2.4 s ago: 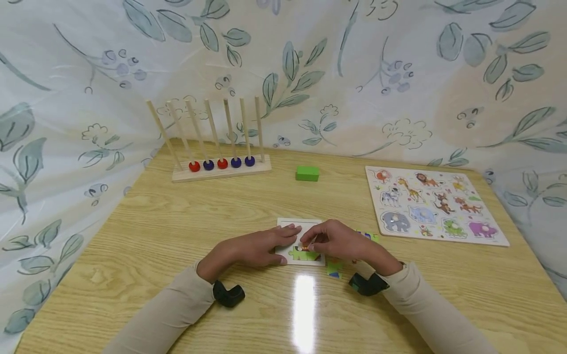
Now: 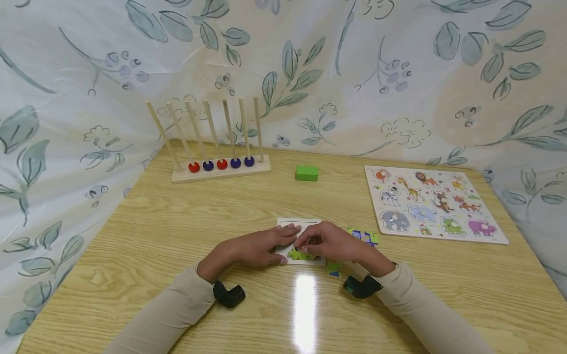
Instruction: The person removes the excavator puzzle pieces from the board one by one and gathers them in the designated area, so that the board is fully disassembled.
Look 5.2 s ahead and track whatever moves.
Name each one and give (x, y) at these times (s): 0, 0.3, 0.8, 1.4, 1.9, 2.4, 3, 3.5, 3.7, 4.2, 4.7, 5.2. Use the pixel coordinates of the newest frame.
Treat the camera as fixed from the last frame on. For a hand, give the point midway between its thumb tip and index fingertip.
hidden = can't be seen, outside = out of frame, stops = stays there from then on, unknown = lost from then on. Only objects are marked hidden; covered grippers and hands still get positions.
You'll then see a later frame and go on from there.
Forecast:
green jigsaw edge piece: (299, 254) (299, 253) (299, 253) (310, 250) (317, 254) (335, 259) (346, 266) (351, 270) (353, 271) (358, 273) stops
right hand: (301, 250) (302, 250) (303, 248) (313, 245) (323, 251) (339, 256) (351, 263) (356, 266) (357, 268) (363, 268) (354, 258) (339, 251)

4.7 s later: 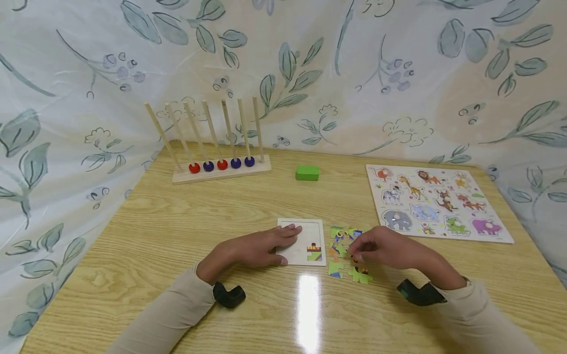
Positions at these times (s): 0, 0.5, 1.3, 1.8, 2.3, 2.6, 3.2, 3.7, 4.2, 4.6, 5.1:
green and orange jigsaw corner piece: (314, 253) (314, 253) (314, 253) (314, 252) (314, 252) (313, 251) (313, 251) (313, 251) (316, 252) (331, 251) (353, 254)
right hand: (355, 258) (339, 251) (321, 243) (320, 243) (319, 245) (319, 245) (317, 242) (313, 247) (318, 247) (331, 244) (353, 248)

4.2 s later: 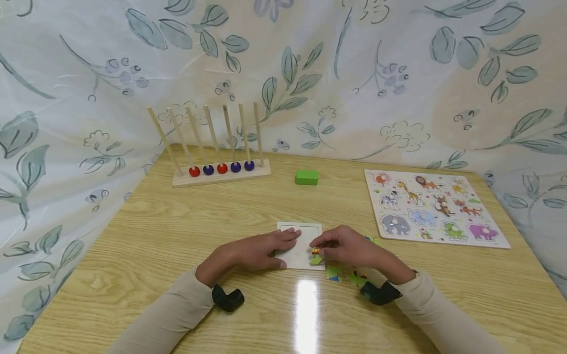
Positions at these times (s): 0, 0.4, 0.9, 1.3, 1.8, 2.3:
green and orange jigsaw corner piece: (316, 257) (330, 255) (352, 258) (363, 264) (376, 273) (380, 281)
right hand: (317, 251) (331, 248) (353, 252) (365, 258) (377, 266) (380, 274)

